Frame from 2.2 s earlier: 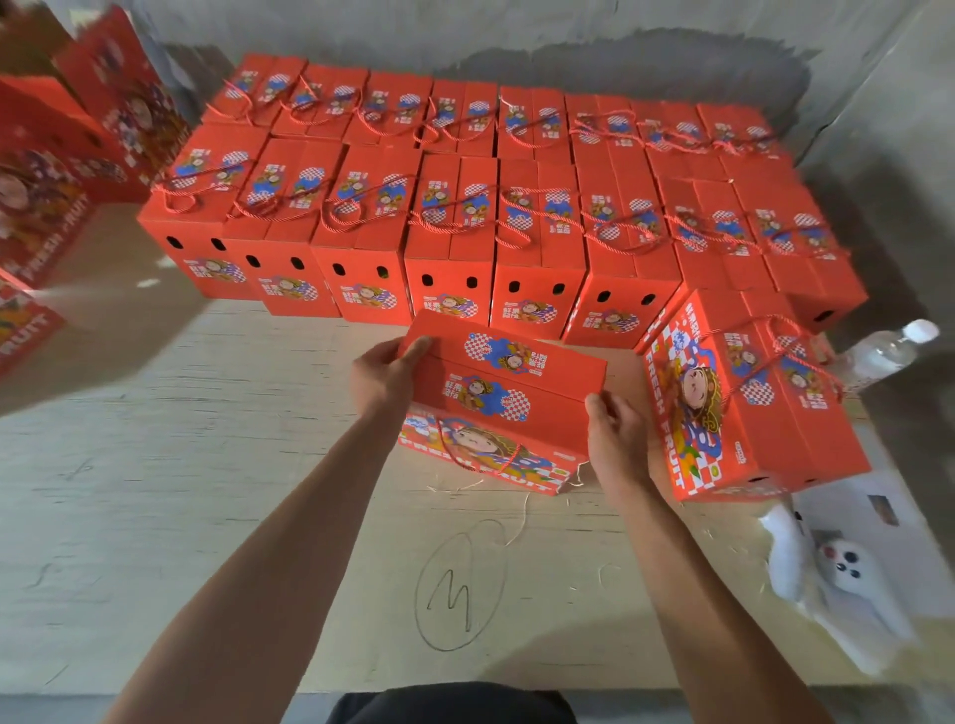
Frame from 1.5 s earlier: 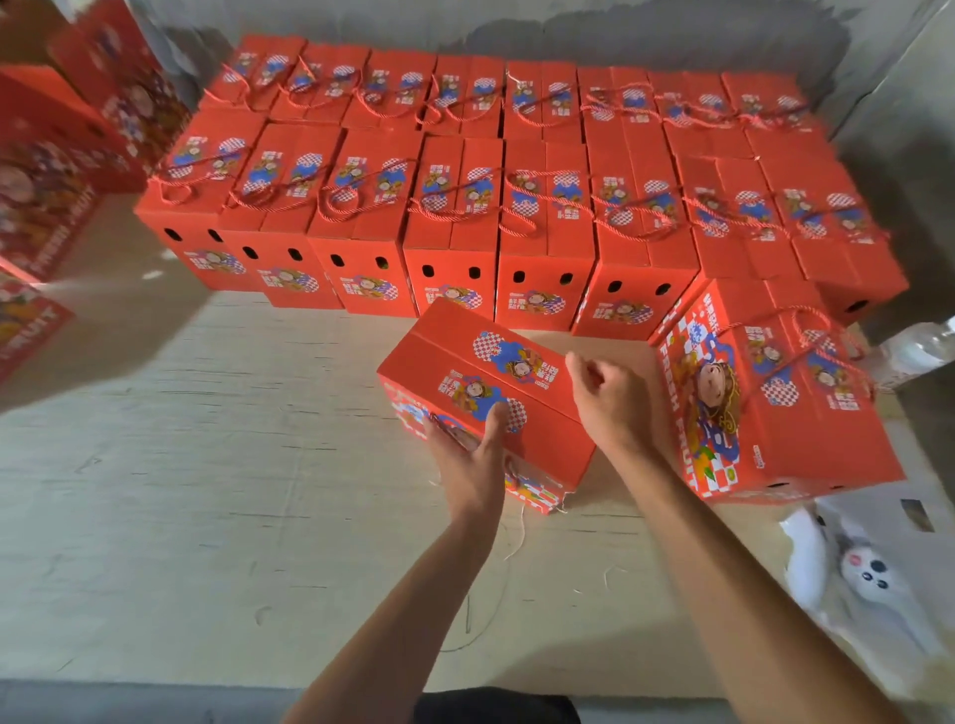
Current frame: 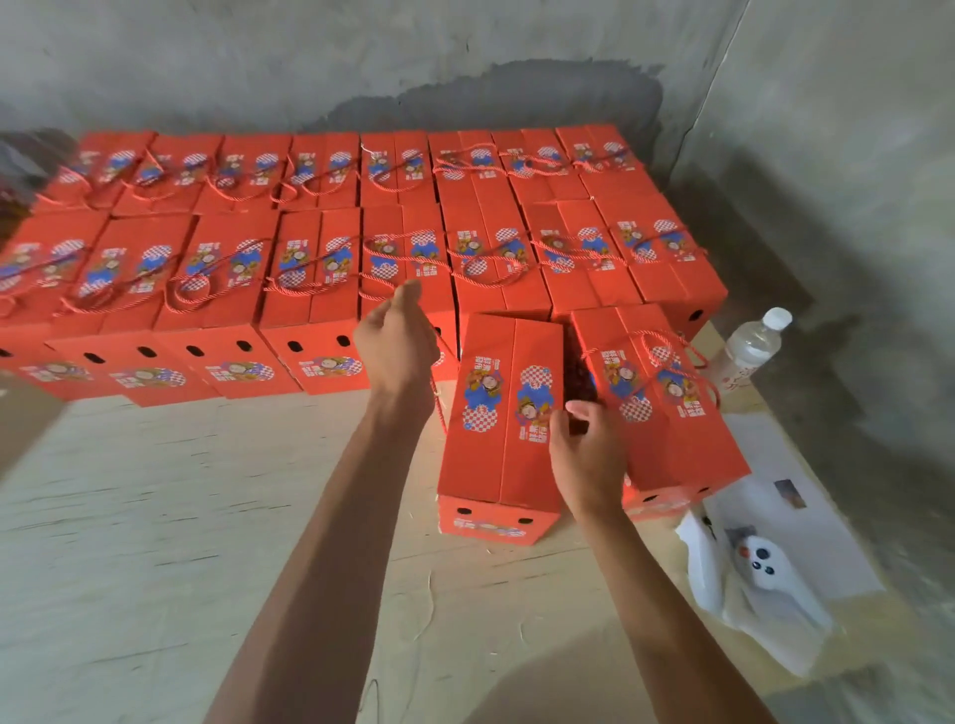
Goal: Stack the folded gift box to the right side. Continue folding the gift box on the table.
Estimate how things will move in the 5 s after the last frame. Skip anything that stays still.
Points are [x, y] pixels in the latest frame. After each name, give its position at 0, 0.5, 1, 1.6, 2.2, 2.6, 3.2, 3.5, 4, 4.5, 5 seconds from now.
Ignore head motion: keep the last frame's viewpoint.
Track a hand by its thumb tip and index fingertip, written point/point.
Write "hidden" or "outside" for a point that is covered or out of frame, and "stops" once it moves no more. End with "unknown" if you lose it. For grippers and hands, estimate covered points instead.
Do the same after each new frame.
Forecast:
red fruit gift box with rope handles: [504, 425] [460, 438] [454, 447] [556, 424] [545, 431] [549, 422] stops
red fruit gift box with rope handles: outside outside outside outside outside outside outside outside outside outside [116, 487]
left hand: [419, 293]/[409, 328] [401, 315]/[402, 358] [397, 325]/[399, 358] [487, 366]/[521, 371] [425, 336]/[470, 335] outside outside outside outside outside outside
right hand: [557, 411]/[560, 415] [526, 420]/[511, 428] [434, 340]/[433, 331] [543, 303]/[529, 295] [480, 318]/[500, 314] outside/[59, 416] outside outside outside outside outside

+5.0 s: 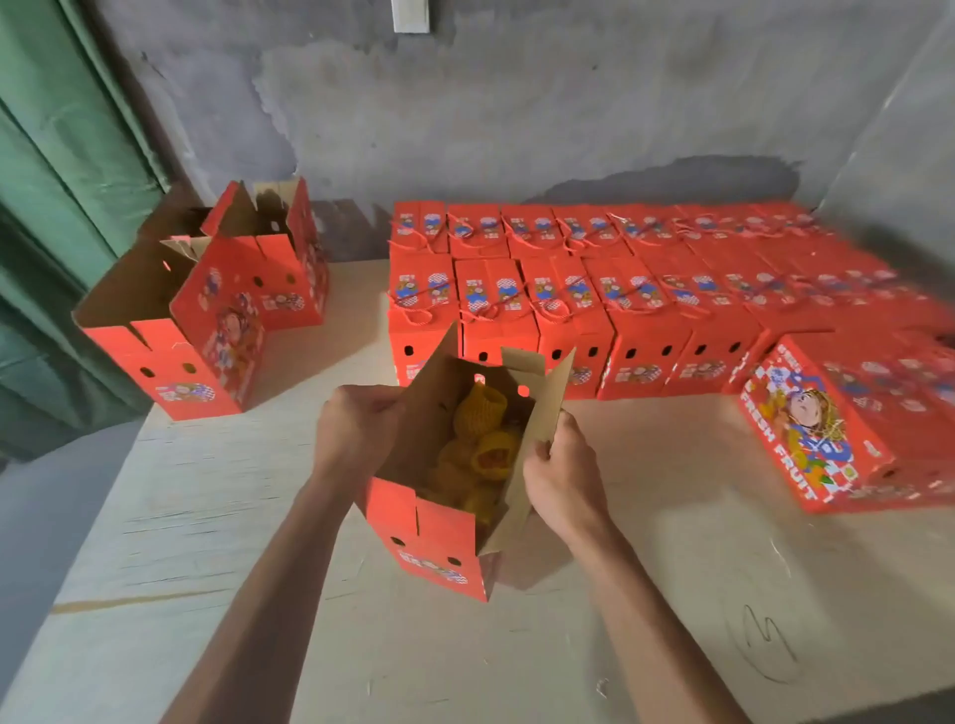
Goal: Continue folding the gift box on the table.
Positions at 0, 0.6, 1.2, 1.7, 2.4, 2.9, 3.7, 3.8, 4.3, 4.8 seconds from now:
red fruit gift box with rope handles: [463, 466] [608, 452] [613, 436] [609, 441] [608, 451] stops
left hand: [402, 402]/[418, 398] [587, 377]/[603, 368] [568, 356]/[530, 336] [562, 395]/[535, 403] [573, 416]/[526, 399] [588, 405]/[516, 363] [585, 428]/[561, 401] [580, 425]/[567, 397] [569, 425]/[557, 408] [568, 433]/[567, 418]
right hand: [542, 440]/[552, 410] [677, 452]/[702, 428] [734, 354]/[709, 375] [764, 397]/[709, 408] [689, 408]/[691, 399] [665, 405]/[688, 352] [681, 407]/[671, 382] [679, 405]/[671, 381] [686, 411]/[673, 390] [695, 416]/[686, 403]

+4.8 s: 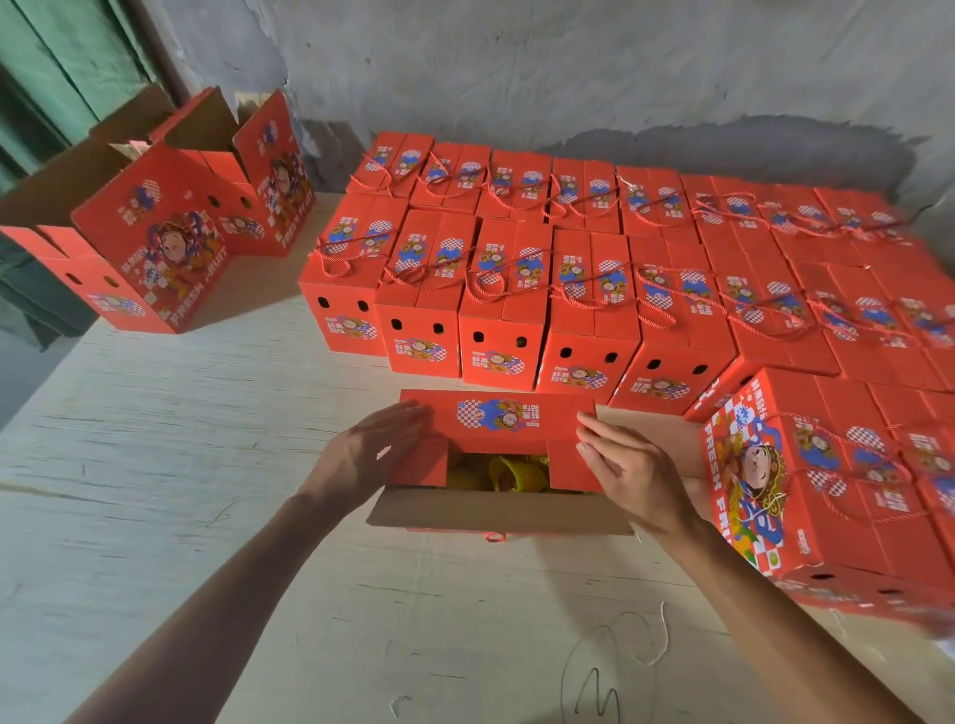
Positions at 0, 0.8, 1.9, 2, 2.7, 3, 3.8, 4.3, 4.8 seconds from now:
left hand: [416, 437]/[427, 419] [424, 449]/[365, 396] [494, 461]/[477, 432] [490, 456]/[478, 434] [436, 432]/[424, 430] [428, 423]/[420, 421] [429, 422]/[435, 435] [438, 425]/[435, 439] [443, 428]/[411, 417]
right hand: [585, 450]/[581, 431] [593, 450]/[596, 469] [574, 435]/[574, 441] [571, 433]/[576, 445] [569, 430]/[568, 432] [571, 430]/[578, 450] [565, 428]/[568, 443] [543, 432]/[556, 450] [573, 430]/[598, 402]

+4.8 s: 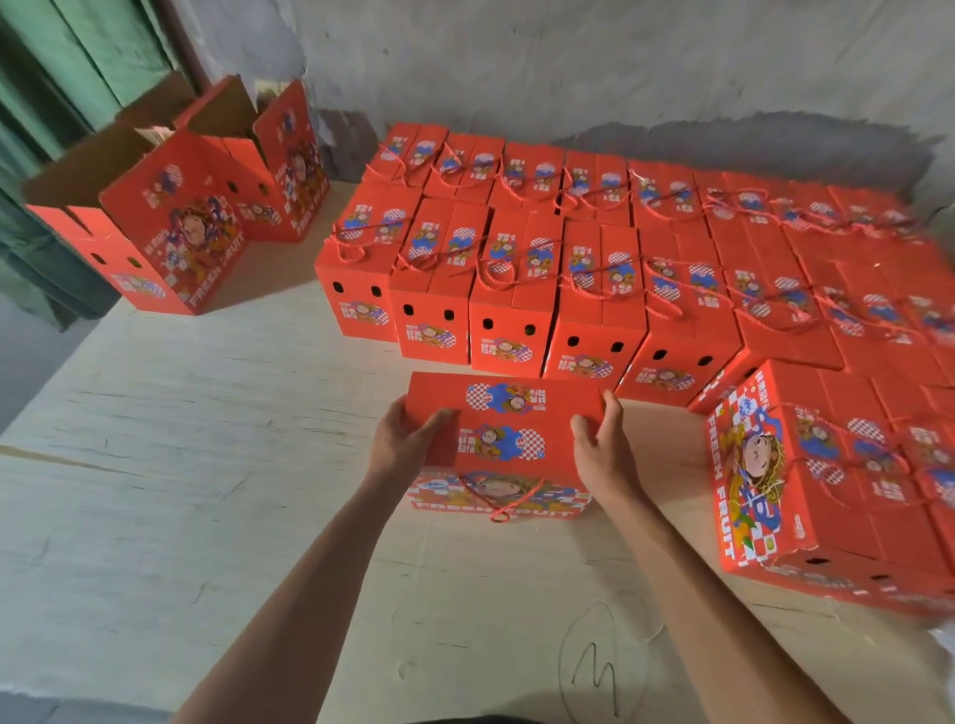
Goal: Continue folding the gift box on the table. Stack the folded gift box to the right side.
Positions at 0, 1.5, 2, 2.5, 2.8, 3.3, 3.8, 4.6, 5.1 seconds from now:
red fruit gift box with rope handles: [503, 442] [483, 461] [489, 468] [535, 449] [599, 443] [685, 467] [688, 470] [702, 446] [702, 446]
left hand: [452, 408]/[421, 399] [429, 396]/[421, 430] [407, 360]/[417, 376] [478, 391]/[490, 388] [562, 382]/[565, 374] [688, 390]/[681, 365] [692, 394]/[690, 377] [588, 368]/[594, 356] [239, 379]/[250, 364]
right hand: [577, 414]/[603, 389] [490, 415]/[501, 432] [452, 366]/[460, 394] [542, 343]/[548, 383] [637, 336]/[644, 374] [771, 336]/[771, 370] [775, 340]/[760, 364] [631, 318]/[649, 336] [233, 355]/[283, 361]

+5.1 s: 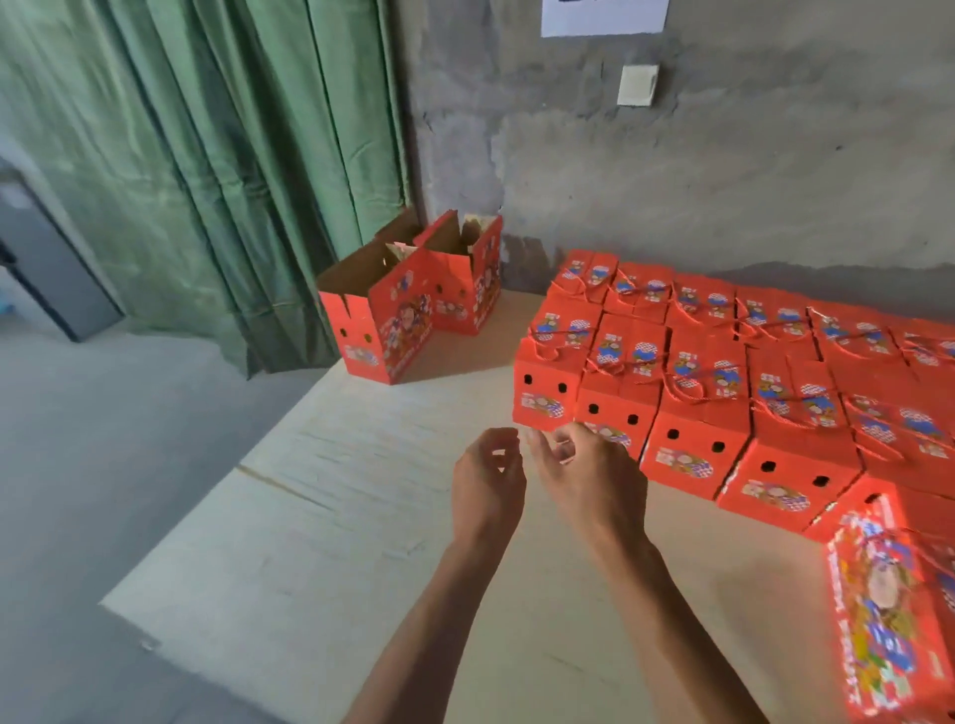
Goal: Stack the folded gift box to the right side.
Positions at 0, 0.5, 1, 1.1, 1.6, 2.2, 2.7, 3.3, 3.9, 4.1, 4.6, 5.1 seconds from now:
red fruit gift box with rope handles: [379, 313] [379, 313] [379, 313] [379, 313] [376, 311] [383, 320] [429, 345] [546, 492] [679, 556] [684, 549] [682, 594] [677, 599]
left hand: [514, 447]/[520, 437] [352, 367]/[362, 364] [324, 304]/[334, 302] [323, 294]/[332, 294] [321, 263]/[323, 258] [321, 275]/[329, 279] [359, 282]/[363, 290] [493, 412]/[487, 408] [655, 521]/[636, 519] [674, 542]/[666, 518] [811, 634]/[753, 601] [756, 615]/[731, 626]
right hand: [533, 428]/[554, 439] [356, 353]/[380, 365] [334, 285]/[351, 297] [337, 279]/[353, 293] [366, 277]/[380, 287] [386, 283]/[388, 278] [436, 312]/[446, 303] [612, 469]/[588, 455] [770, 523]/[757, 493] [786, 516]/[775, 489] [745, 497]/[736, 491] [806, 514]/[813, 537]

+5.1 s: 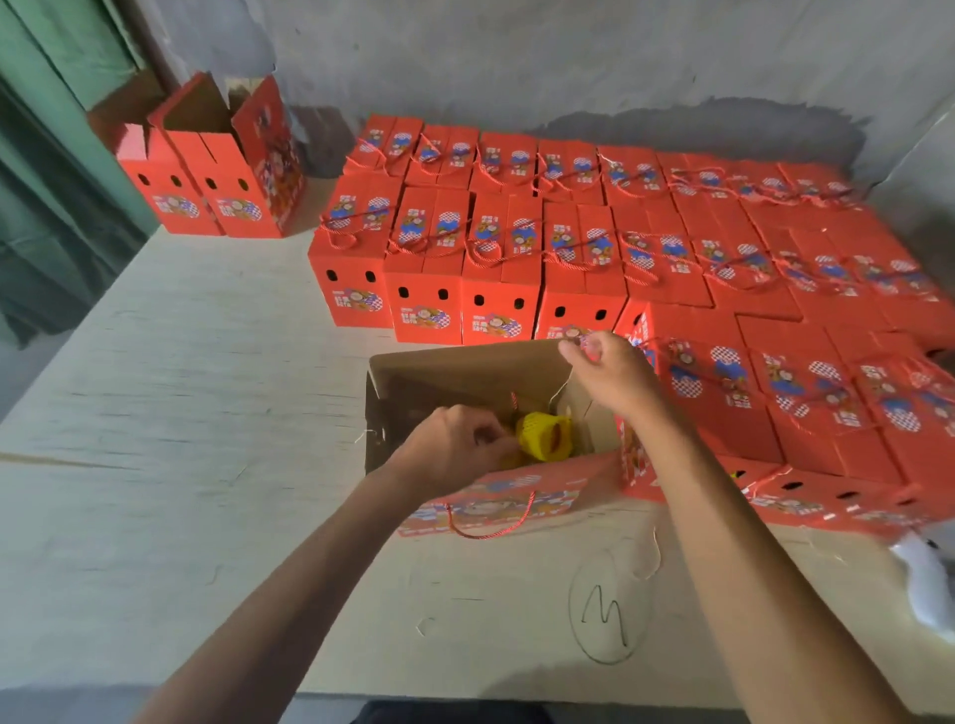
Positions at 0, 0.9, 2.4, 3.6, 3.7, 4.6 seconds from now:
left hand: [516, 440]/[500, 455] [498, 473]/[526, 467] [406, 391]/[410, 370] [432, 407]/[370, 354] [427, 402]/[384, 373] [431, 427]/[416, 372]
right hand: [564, 342]/[577, 361] [539, 368]/[539, 370] [541, 383]/[557, 383] [544, 391]/[565, 377] [543, 393]/[561, 380] [534, 431]/[547, 385]

